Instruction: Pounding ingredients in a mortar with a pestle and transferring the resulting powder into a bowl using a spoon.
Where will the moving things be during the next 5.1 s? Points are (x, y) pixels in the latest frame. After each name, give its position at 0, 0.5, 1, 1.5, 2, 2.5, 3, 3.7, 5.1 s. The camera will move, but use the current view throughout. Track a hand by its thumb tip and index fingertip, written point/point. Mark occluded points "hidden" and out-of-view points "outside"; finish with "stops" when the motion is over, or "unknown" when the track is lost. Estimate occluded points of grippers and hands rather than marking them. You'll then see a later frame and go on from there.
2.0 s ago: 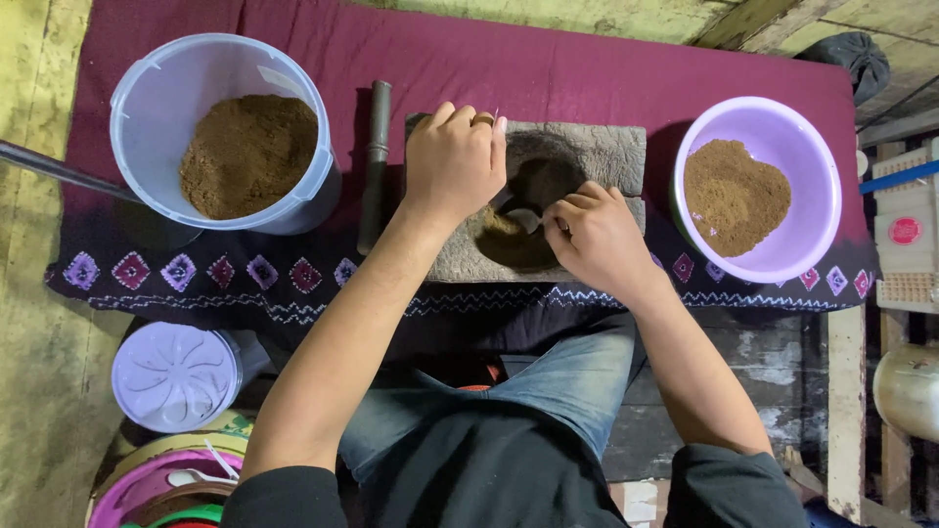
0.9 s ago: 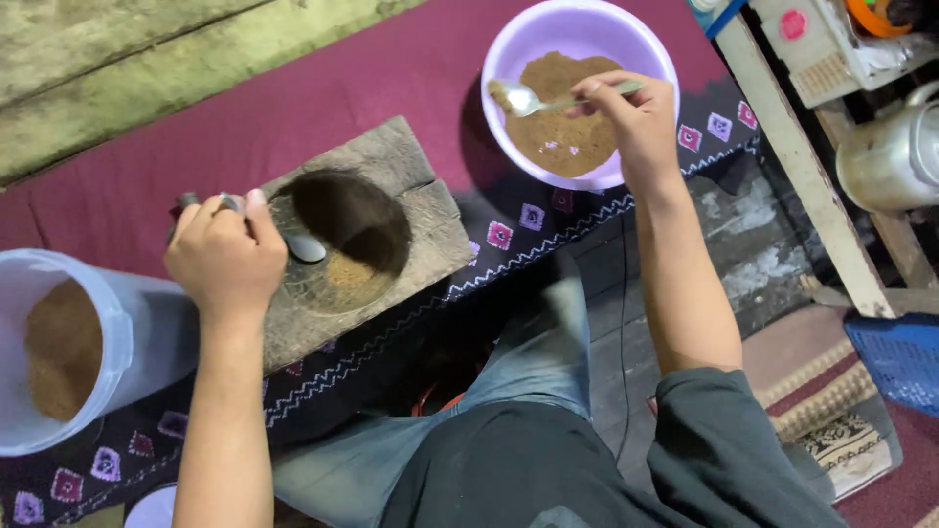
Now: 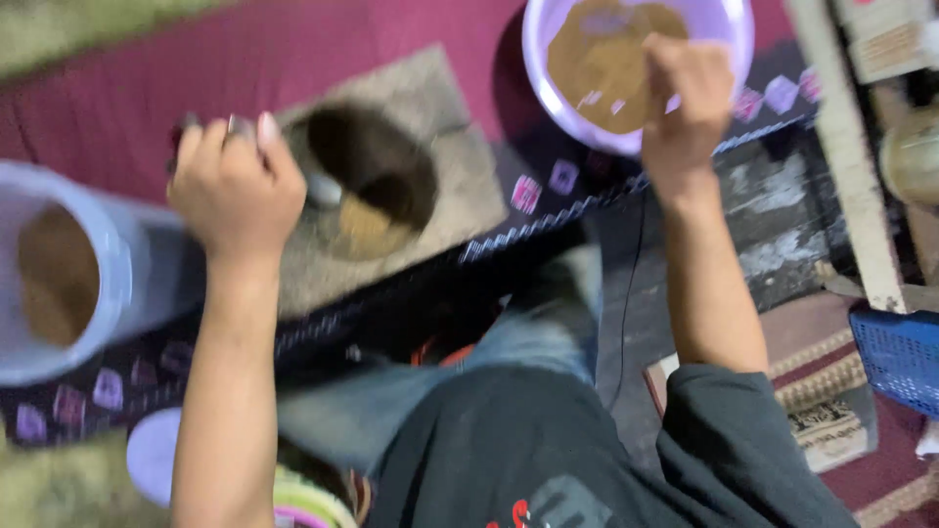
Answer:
large metal spoon: (616, 29) (351, 200) (325, 203) (376, 226) (346, 189) (362, 185) (376, 215) (533, 117) (674, 64)
small metal spoon: (305, 179) (301, 213) (305, 226) (309, 231) (306, 232) (304, 229) (305, 223) (287, 212) (295, 212)
left hand: (260, 120)/(261, 156) (244, 132)/(254, 158) (249, 137)/(247, 140) (253, 139)/(253, 145) (248, 139)/(247, 143) (245, 136)/(243, 139) (245, 133)/(245, 137) (233, 123)/(247, 143) (242, 120)/(253, 146)
right hand: (652, 74)/(644, 46) (373, 205)/(357, 187) (347, 207)/(332, 198) (392, 216)/(394, 216) (363, 184)/(363, 180) (367, 186)/(380, 183) (377, 200)/(390, 207) (573, 105)/(562, 107) (702, 78)/(695, 67)

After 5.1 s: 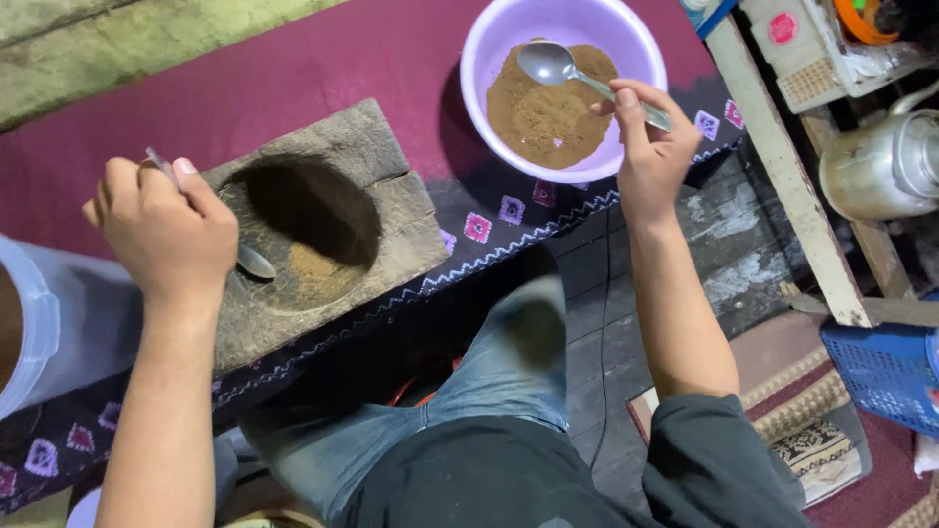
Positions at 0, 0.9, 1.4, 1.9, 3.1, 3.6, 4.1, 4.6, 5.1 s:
large metal spoon: (593, 84) (292, 275) (298, 269) (283, 227) (322, 254) (565, 91) (603, 74) (324, 260) (292, 281)
small metal spoon: (239, 251) (239, 280) (241, 281) (244, 279) (246, 280) (236, 259) (234, 253) (228, 271) (235, 284)
left hand: (175, 164)/(190, 190) (163, 185)/(181, 201) (166, 185)/(179, 198) (166, 184)/(182, 195) (174, 179)/(193, 197) (171, 180)/(187, 198) (171, 178)/(183, 203) (146, 184)/(172, 201) (161, 184)/(174, 195)
right hand: (619, 96)/(613, 85) (304, 276)/(309, 274) (309, 263)/(312, 264) (307, 236)/(287, 214) (334, 236)/(340, 250) (589, 87)/(579, 94) (607, 94)/(605, 79) (356, 264)/(338, 265) (311, 280)/(302, 282)

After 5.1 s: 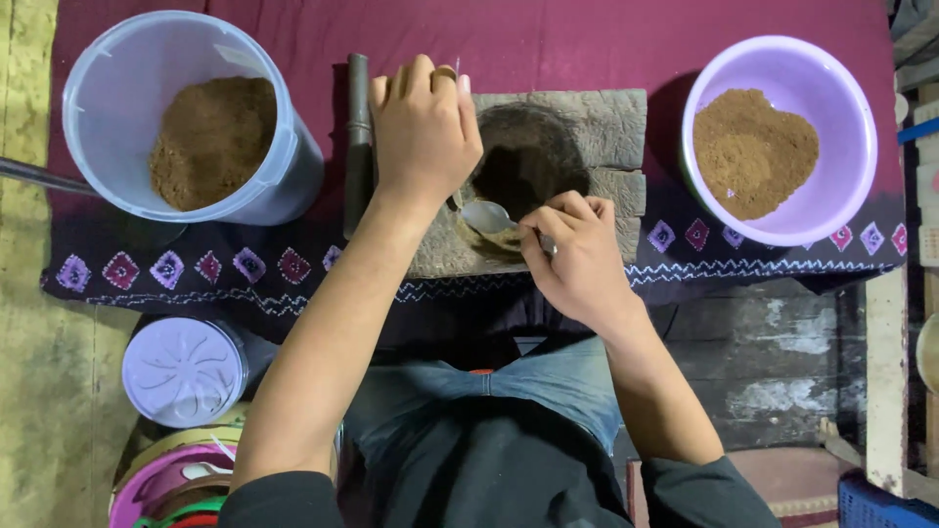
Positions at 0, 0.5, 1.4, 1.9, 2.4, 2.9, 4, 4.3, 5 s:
large metal spoon: (512, 224) (537, 202) (525, 210) (526, 222) (523, 231) (548, 214) (527, 185) (518, 199) (493, 191)
left hand: (462, 78)/(455, 91) (461, 84)/(456, 95) (472, 92)/(459, 105) (474, 91)/(461, 106) (469, 89)/(456, 110) stops
right hand: (527, 233)/(522, 231) (547, 215)/(546, 204) (548, 210)/(537, 199) (537, 218)/(526, 211) (540, 226)/(526, 224) (564, 219)/(548, 213) (544, 184)/(538, 179) (533, 196)/(528, 189) (515, 202)/(496, 192)

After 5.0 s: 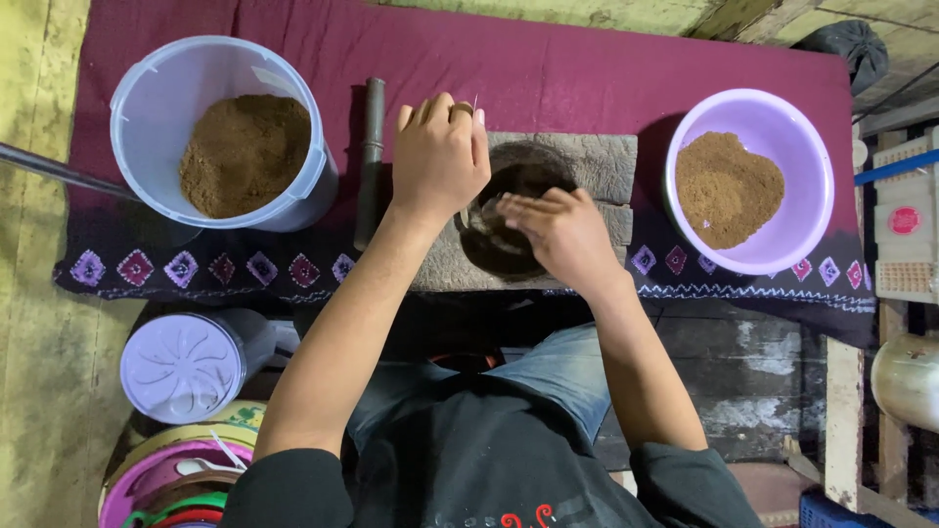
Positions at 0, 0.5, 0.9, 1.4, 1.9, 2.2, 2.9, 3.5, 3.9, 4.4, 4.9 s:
large metal spoon: (499, 208) (519, 190) (525, 230) (545, 248) (754, 243) (819, 234) (644, 244) (539, 233) (535, 238) (515, 238) (506, 213)
small metal spoon: (462, 216) (462, 216) (464, 218) (468, 209) (474, 197) (480, 191) (476, 205) (464, 212) stops
right hand: (518, 220)/(502, 210) (535, 204)/(527, 195) (540, 241)/(541, 240) (557, 252)/(551, 257) (775, 248)/(754, 250) (815, 252)/(821, 241) (679, 263)/(661, 260) (556, 234)/(547, 237) (552, 238)/(542, 241) (523, 243)/(520, 245) (518, 224)/(513, 210)

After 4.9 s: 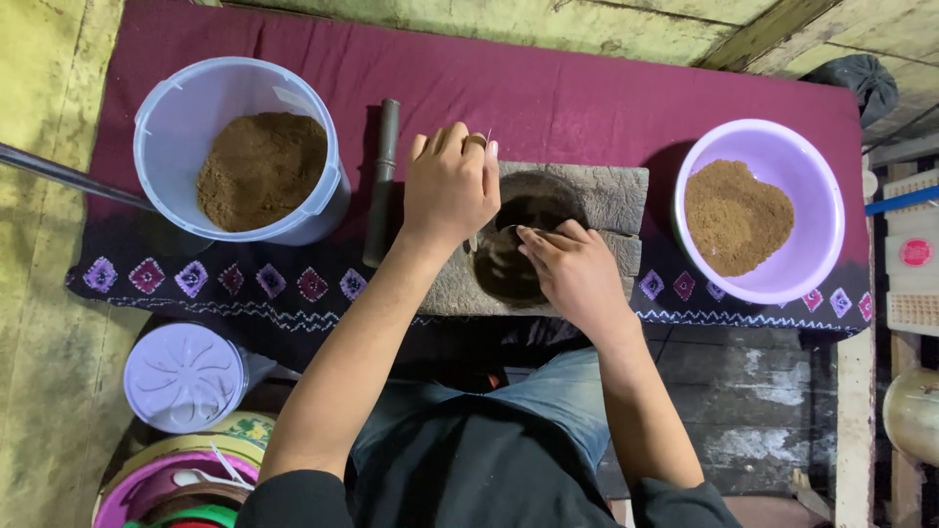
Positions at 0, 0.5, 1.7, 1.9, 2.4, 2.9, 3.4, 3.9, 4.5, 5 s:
large metal spoon: (515, 236) (509, 233) (516, 234) (533, 218) (535, 228) (525, 282) (620, 282) (822, 272) (886, 258) (637, 251)
small metal spoon: (471, 239) (471, 240) (466, 240) (470, 236) (465, 239) (467, 239) (489, 235) (487, 215) stops
left hand: (492, 147)/(479, 152) (492, 143)/(477, 152) (490, 141)/(476, 150) (490, 140)/(479, 150) (490, 141)/(479, 149) (492, 141)/(478, 149) (502, 158)/(482, 181) (497, 144)/(477, 174) (495, 144)/(474, 173) (497, 130)/(472, 162)
right hand: (527, 248)/(522, 234) (523, 247)/(519, 237) (530, 243)/(529, 232) (541, 223)/(540, 215) (548, 235)/(549, 241) (536, 282)/(539, 289) (631, 288)/(626, 298) (835, 285)/(828, 276) (874, 279)/(886, 270) (659, 280)/(657, 273)

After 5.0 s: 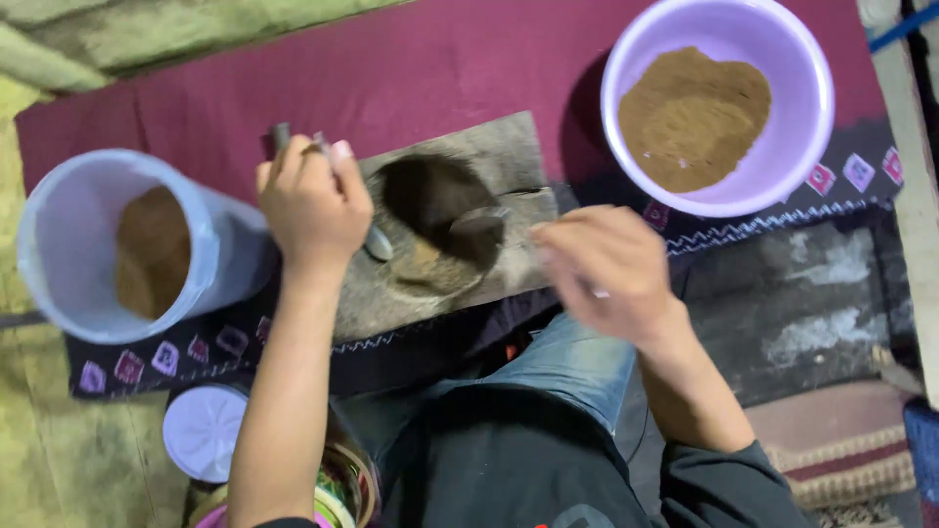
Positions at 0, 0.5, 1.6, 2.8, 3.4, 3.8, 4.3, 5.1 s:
large metal spoon: (506, 221) (421, 235) (420, 273) (418, 258) (405, 288) (419, 289) (413, 278) (441, 306)
small metal spoon: (371, 235) (362, 247) (364, 250) (364, 252) (362, 247) (363, 248) (361, 249) (357, 254)
left hand: (341, 144)/(336, 184) (332, 146)/(340, 170) (331, 149)/(337, 172) (327, 154)/(334, 166) (325, 150)/(331, 160) (326, 150)/(331, 160) (322, 152)/(328, 162) (319, 155)/(324, 169)
right hand: (541, 244)/(536, 237) (441, 239)/(437, 241) (437, 283)/(432, 282) (428, 268)/(421, 262) (419, 298)/(402, 279) (433, 294)/(415, 277) (418, 286)/(407, 276) (446, 298)/(426, 300)

